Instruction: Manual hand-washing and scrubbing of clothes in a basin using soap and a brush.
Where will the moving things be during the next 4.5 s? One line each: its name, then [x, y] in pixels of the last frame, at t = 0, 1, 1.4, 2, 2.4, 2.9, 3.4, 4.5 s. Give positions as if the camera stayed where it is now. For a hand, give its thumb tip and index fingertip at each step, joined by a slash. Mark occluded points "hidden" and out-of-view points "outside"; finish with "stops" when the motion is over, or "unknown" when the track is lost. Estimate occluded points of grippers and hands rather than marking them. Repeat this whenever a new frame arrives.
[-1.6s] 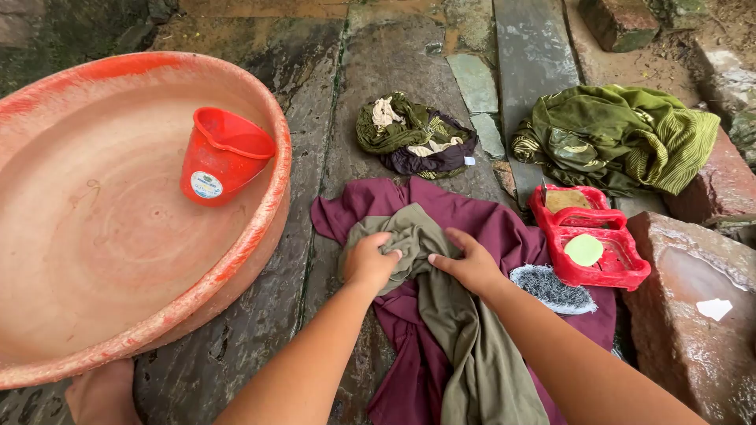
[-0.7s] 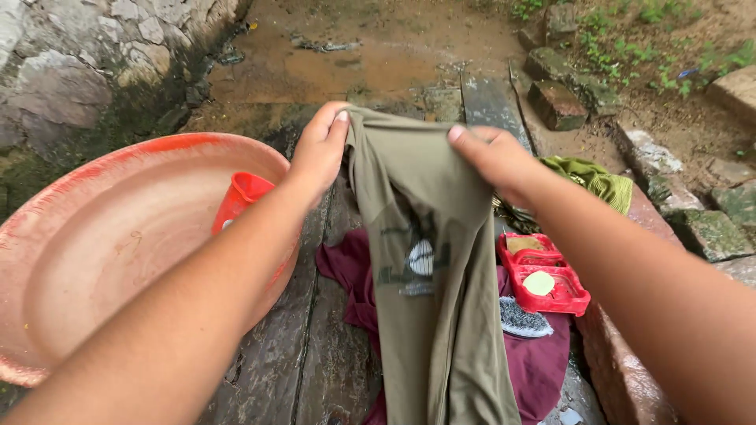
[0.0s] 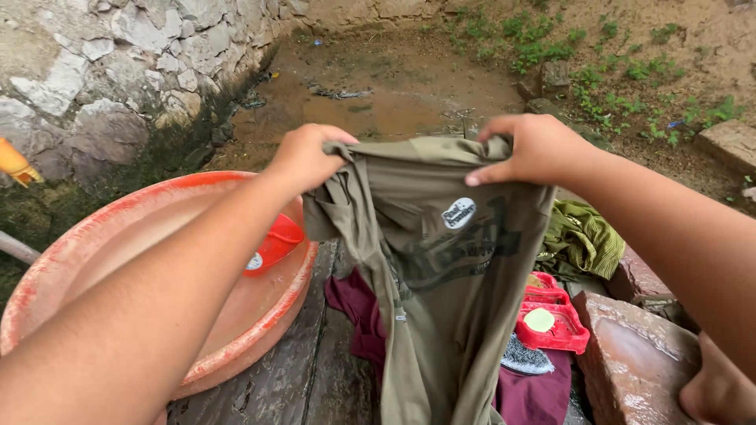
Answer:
olive green printed T-shirt: [443, 260] [409, 225] [417, 172] [415, 191] [359, 186] [293, 311] [305, 356] [286, 350]
maroon garment: [514, 372] [514, 372] [514, 372] [514, 372] [514, 372] [514, 372] [514, 372] [373, 313]
left hand: [346, 160]/[354, 143] [270, 140]/[275, 121] [291, 68]/[296, 70] [415, 159]/[421, 145] [339, 123]/[352, 124] [286, 271]/[302, 267] [289, 355]/[285, 327] [344, 338]/[346, 312]
right hand: [478, 181]/[483, 146] [539, 134]/[533, 114] [550, 66]/[538, 53] [433, 115]/[425, 97] [378, 246]/[391, 185] [337, 277]/[318, 278] [320, 341]/[324, 325] [413, 330]/[412, 310]

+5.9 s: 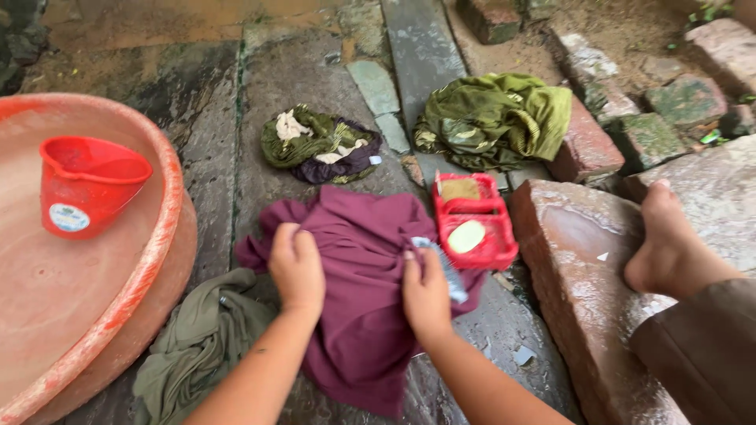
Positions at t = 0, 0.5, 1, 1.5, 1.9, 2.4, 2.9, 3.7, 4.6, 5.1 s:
olive green printed T-shirt: [207, 342] [207, 342] [207, 342] [207, 342] [207, 342] [207, 342] [222, 335] [247, 324] [260, 295] [243, 340]
maroon garment: [360, 277] [339, 269] [336, 255] [230, 162] [167, 142] [239, 116] [261, 102] [255, 114] stops
left hand: [301, 231]/[303, 225] [299, 171]/[274, 162] [322, 213]/[310, 179] [265, 123]/[265, 104] [229, 137]/[234, 131] [269, 144]/[269, 153] [308, 145]/[291, 132] [227, 289]/[218, 276] [237, 200]/[248, 172] [277, 227]/[280, 149]
right hand: [413, 254]/[416, 251] [365, 213]/[351, 214] [350, 184]/[331, 182] [308, 238]/[341, 167] [316, 166]/[311, 150] [332, 131]/[339, 122] [331, 152]/[338, 117] [270, 326]/[268, 267] [392, 149]/[392, 158] [356, 174]/[353, 147]

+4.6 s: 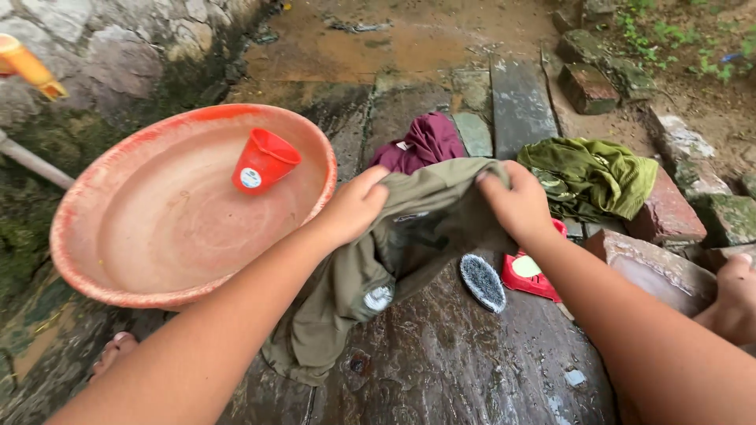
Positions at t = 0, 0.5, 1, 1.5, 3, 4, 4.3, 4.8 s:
olive green printed T-shirt: [384, 248] [396, 256] [411, 244] [416, 223] [436, 127] [417, 292] [403, 257] [403, 257]
left hand: [379, 186]/[387, 172] [423, 189]/[432, 148] [410, 185]/[405, 163] [355, 184]/[339, 169] [307, 43]/outside [355, 381]/[365, 363] [359, 352]/[361, 351] [258, 181]/[254, 168]
right hand: [489, 171]/[486, 179] [467, 175]/[469, 158] [514, 170]/[532, 147] [595, 123]/[590, 112] [591, 41]/[594, 37] [500, 391]/[462, 361] [479, 364]/[464, 363] [338, 190]/[342, 159]

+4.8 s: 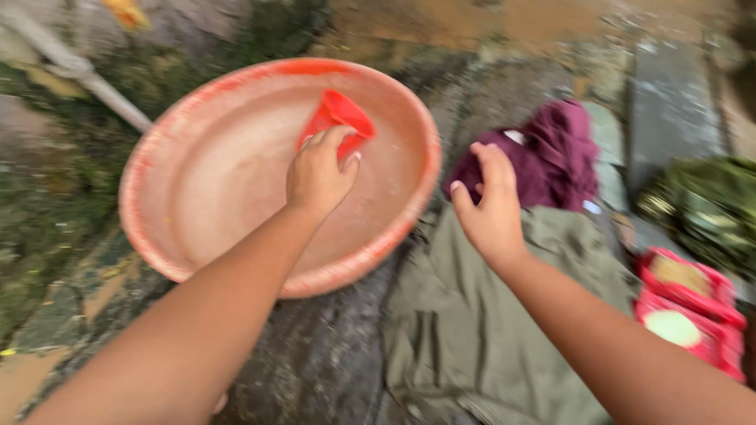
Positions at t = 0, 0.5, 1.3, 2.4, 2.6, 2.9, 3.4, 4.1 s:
red plastic mug: [338, 123] [338, 123] [350, 112] [363, 149] [399, 140] [440, 153] [453, 112] [357, 180]
left hand: [359, 157]/[357, 139] [365, 169]/[338, 128] [349, 151]/[351, 153] [368, 186]/[376, 176] [396, 182]/[384, 168] [424, 195]/[382, 159] [434, 167]/[388, 115] [350, 208]/[345, 194]
right hand: [455, 186]/[470, 147] [383, 170]/[398, 116] [376, 182]/[374, 122] [397, 157]/[388, 142] [450, 160]/[443, 154] [479, 217]/[467, 206] [471, 277]/[485, 261] [456, 292]/[477, 260]

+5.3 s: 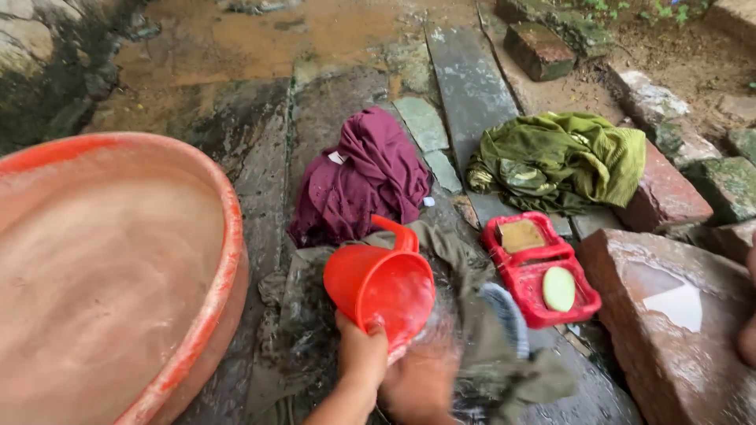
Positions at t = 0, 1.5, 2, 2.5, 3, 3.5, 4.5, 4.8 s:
olive green printed T-shirt: [437, 325] [397, 334] [409, 344] [410, 355] [410, 355] [371, 341] [372, 326] [365, 398]
red plastic mug: [380, 289] [311, 252] [318, 254] [325, 274] [332, 262] [132, 191] [223, 202] [122, 211]
left hand: [379, 321]/[349, 299] [293, 295]/[274, 248] [305, 296]/[295, 256] [313, 314]/[286, 272] [319, 307]/[271, 260] [134, 253]/[40, 217] [226, 242]/[203, 206] [142, 240]/[161, 240]
right hand: [381, 351]/[413, 306] [369, 375]/[385, 331] [380, 394]/[381, 377] [371, 400]/[377, 340] [371, 364]/[400, 311] [365, 366]/[366, 333] [330, 357]/[340, 312] [339, 359]/[344, 324]

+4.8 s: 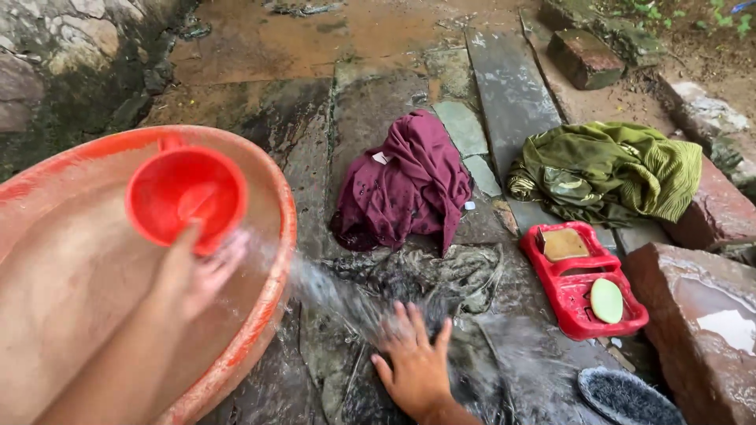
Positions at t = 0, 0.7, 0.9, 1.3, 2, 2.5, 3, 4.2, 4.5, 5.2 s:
red plastic mug: [187, 198] [84, 228] stops
left hand: [202, 227]/[216, 228] [399, 313]/[386, 354] [419, 246]/[410, 263] [278, 221]/[297, 195] outside outside outside outside outside outside
right hand: [376, 356]/[381, 323] [394, 278]/[370, 286] [394, 263]/[402, 283] [407, 253]/[399, 247] [296, 177]/[320, 158] [59, 113]/[91, 101] outside/[4, 102] [45, 115]/[77, 115] [51, 120]/[83, 120] [49, 138]/[85, 137]

